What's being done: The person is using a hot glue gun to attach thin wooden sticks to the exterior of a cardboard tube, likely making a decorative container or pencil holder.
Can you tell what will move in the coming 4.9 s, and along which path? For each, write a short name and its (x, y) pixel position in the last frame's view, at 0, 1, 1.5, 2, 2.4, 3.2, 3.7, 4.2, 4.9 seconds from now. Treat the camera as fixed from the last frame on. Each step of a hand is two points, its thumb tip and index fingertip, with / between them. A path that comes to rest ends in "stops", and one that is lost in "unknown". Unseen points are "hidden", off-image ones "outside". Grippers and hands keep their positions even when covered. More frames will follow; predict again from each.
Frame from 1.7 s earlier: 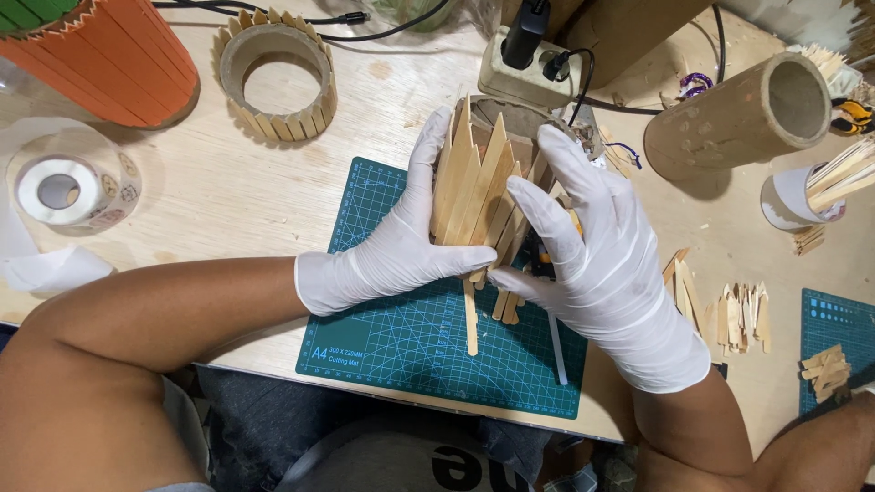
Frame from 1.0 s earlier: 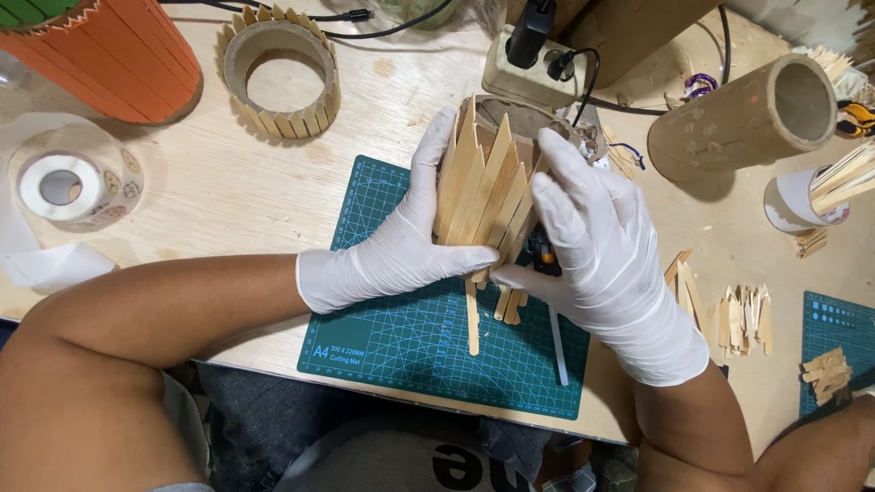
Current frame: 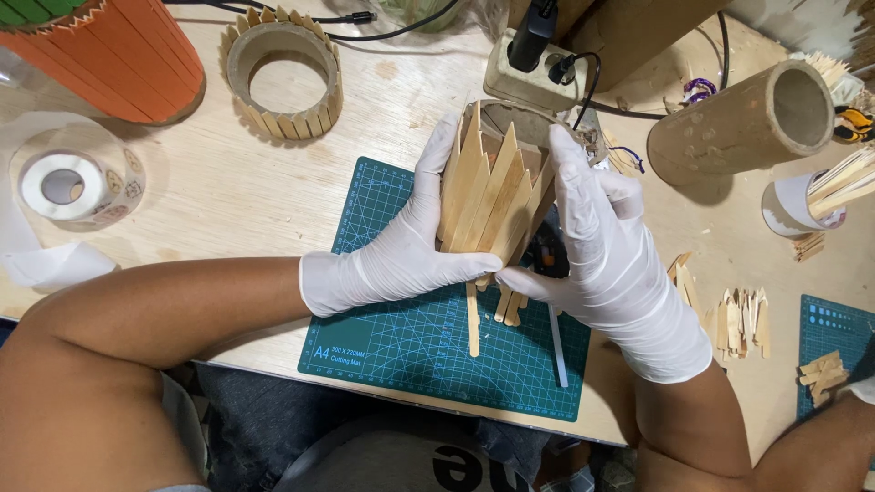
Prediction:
pointed wooden stick: (530, 208) (526, 206) (526, 202) (527, 195) (529, 202) (519, 237) (511, 235) (510, 234) (522, 233)
left hand: (500, 261)/(446, 119) (497, 260)/(446, 114) (496, 257)/(447, 113) (496, 254)/(445, 114) (498, 266)/(456, 116) (490, 290)/(459, 129) (487, 284)/(455, 131) (493, 283)/(455, 132) (494, 286)/(457, 140)
right hand: (495, 257)/(568, 163) (484, 264)/(559, 157) (486, 277)/(556, 149) (496, 258)/(558, 141) (498, 258)/(566, 145) (557, 174)/(558, 185) (553, 165)/(552, 183) (556, 163)/(552, 178) (517, 222)/(520, 153)

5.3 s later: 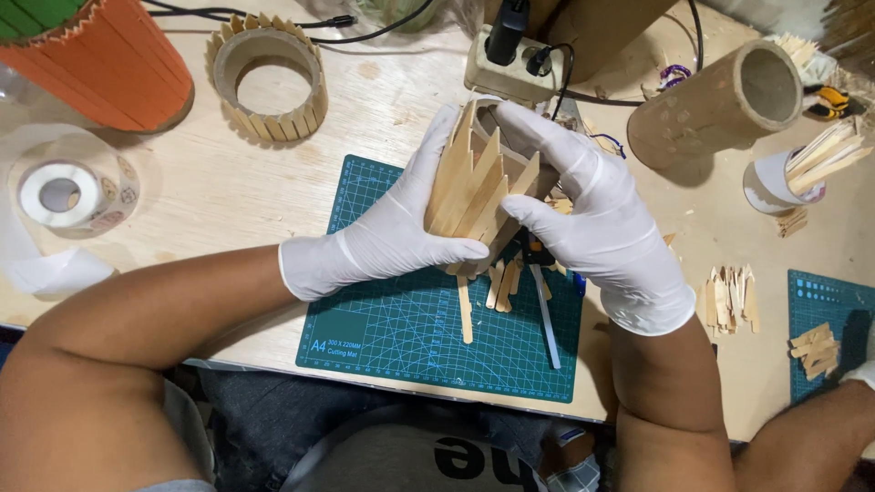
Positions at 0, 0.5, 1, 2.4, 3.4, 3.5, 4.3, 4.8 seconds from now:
cardboard tube partly covered with wooden sticks: (487, 184) (482, 191) (478, 191) (477, 186) (470, 189) (471, 188) (463, 183) (471, 186)
black hot glue gun: (536, 247) hidden hidden hidden (608, 247) (591, 261) (613, 244) (550, 247)
pointed wooden stick: (511, 204) (499, 211) (503, 207) (492, 205) (473, 201) (474, 198) (466, 187) (477, 196)
left hand: (488, 256)/(448, 108) (484, 251)/(447, 108) (479, 256)/(433, 112) (477, 257)/(441, 113) (478, 250)/(427, 112) (475, 250)/(423, 113) (469, 239)/(423, 117) (474, 253)/(427, 119)
right hand: (499, 203)/(506, 116) (488, 215)/(501, 108) (469, 219)/(529, 92) (479, 230)/(508, 118) (528, 276)/(524, 218) (528, 278)/(522, 224) (595, 240)/(573, 221) (521, 276)/(511, 222)

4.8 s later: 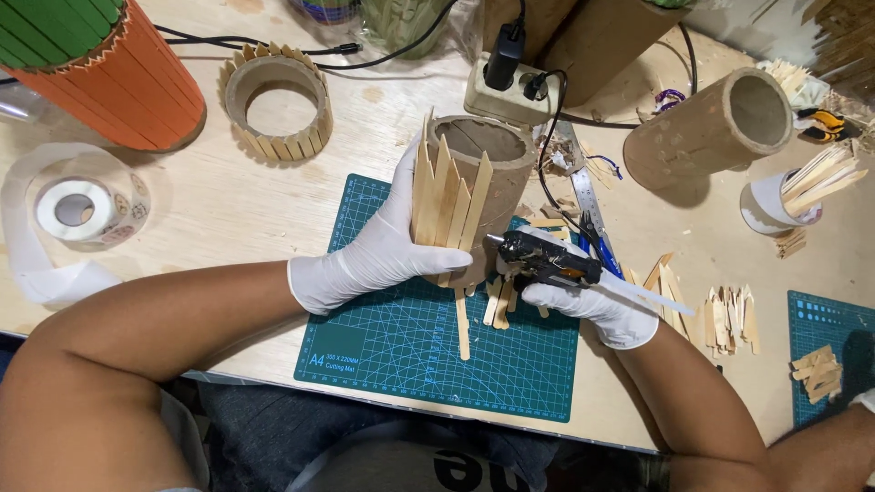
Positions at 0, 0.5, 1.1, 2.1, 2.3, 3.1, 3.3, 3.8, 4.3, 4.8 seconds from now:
black hot glue gun: (547, 260) (544, 269) (542, 265) (545, 284) (544, 281) (557, 258) stops
pointed wooden stick: (474, 209) (479, 219) (478, 206) (477, 188) (480, 190) (482, 207) stops
left hand: (470, 264)/(427, 135) (471, 270)/(430, 136) (472, 263)/(430, 135) (483, 248)/(421, 127) (480, 248)/(419, 126) (479, 263)/(427, 127) stops
right hand: (520, 289)/(510, 236) (507, 282)/(504, 260) (499, 284)/(500, 246) (505, 302)/(505, 249) (503, 298)/(492, 251) (524, 291)/(525, 250) (520, 282)/(522, 236) (514, 281)/(512, 242) (522, 292)/(514, 257) (529, 284)/(516, 256)

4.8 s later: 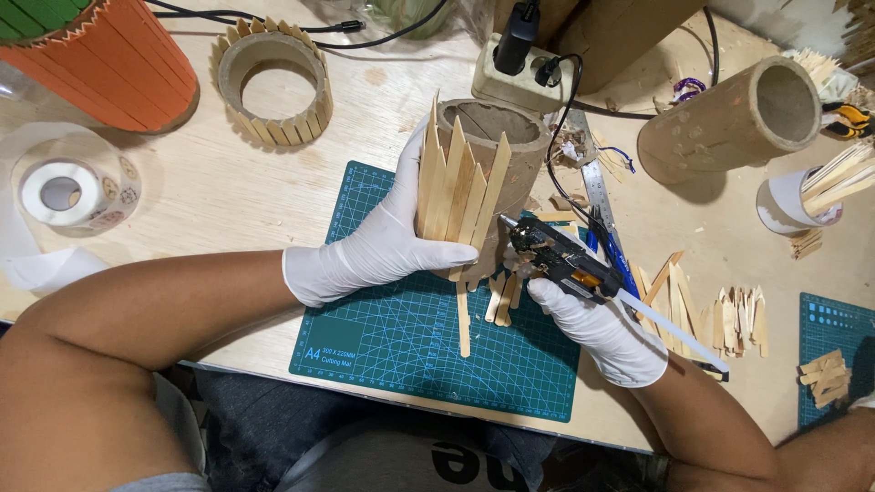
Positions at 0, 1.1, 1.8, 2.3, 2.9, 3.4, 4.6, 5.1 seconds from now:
cardboard tube partly covered with wooden sticks: (479, 189) (478, 186) (475, 186) (468, 183) stops
black hot glue gun: (562, 260) (564, 257) (563, 276) (827, 85) (792, 106) stops
pointed wooden stick: (491, 197) (490, 196) (488, 192) (478, 179) (470, 171) stops
left hand: (482, 261)/(435, 117) (481, 263)/(434, 118) (479, 256)/(428, 115) (472, 241)/(429, 117) (471, 232)/(426, 114) (475, 233)/(421, 110) (472, 228)/(433, 116) (466, 230)/(425, 115)
right hand: (535, 280)/(522, 250) (534, 265)/(517, 249) (554, 277)/(557, 258) (766, 135)/(832, 106) (586, 241)/(597, 207) (468, 361)/(459, 289) (660, 294)/(649, 276) (661, 293)/(648, 264)

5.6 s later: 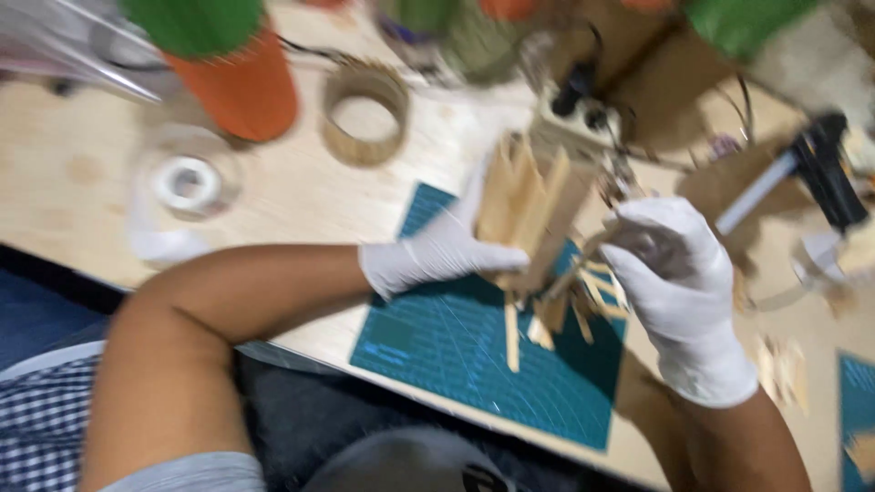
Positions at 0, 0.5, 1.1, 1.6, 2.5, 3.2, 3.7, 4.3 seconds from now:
pointed wooden stick: (574, 267) (564, 236) (560, 232) stops
left hand: (526, 253)/(493, 137) (524, 262)/(503, 141) (532, 269)/(514, 145) (533, 270)/(514, 142) (533, 269)/(510, 142) (535, 273)/(513, 143) stops
right hand: (602, 255)/(631, 211) (575, 225)/(609, 177) (568, 213)/(594, 170) (557, 248)/(582, 212) (536, 253)/(567, 209) stops

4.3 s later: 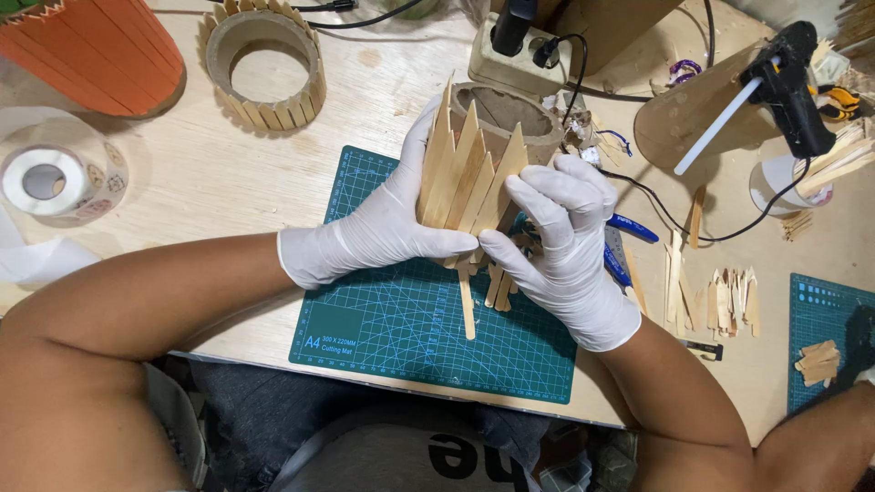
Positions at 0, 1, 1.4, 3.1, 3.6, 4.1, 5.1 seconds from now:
cardboard tube partly covered with wooden sticks: (484, 175) (479, 174) (473, 171) (463, 164) stops
black hot glue gun: (790, 86) (790, 86) (790, 86) hidden hidden hidden (521, 289)
pointed wooden stick: (496, 184) (485, 182) (478, 173) (452, 164) (447, 164) (443, 167) (450, 170)
pointed wooden stick: (505, 195) (496, 195) (488, 186) (463, 179) (459, 179) (455, 182) (461, 186)
left hand: (484, 255)/(450, 101) (482, 240)/(430, 93) (477, 236)/(424, 89) (461, 216)/(424, 94) (459, 220)/(416, 91) (447, 221)/(412, 84) (451, 226)/(421, 86)
right hand: (481, 231)/(512, 181) (473, 262)/(485, 206) (480, 254)/(480, 198) unknown

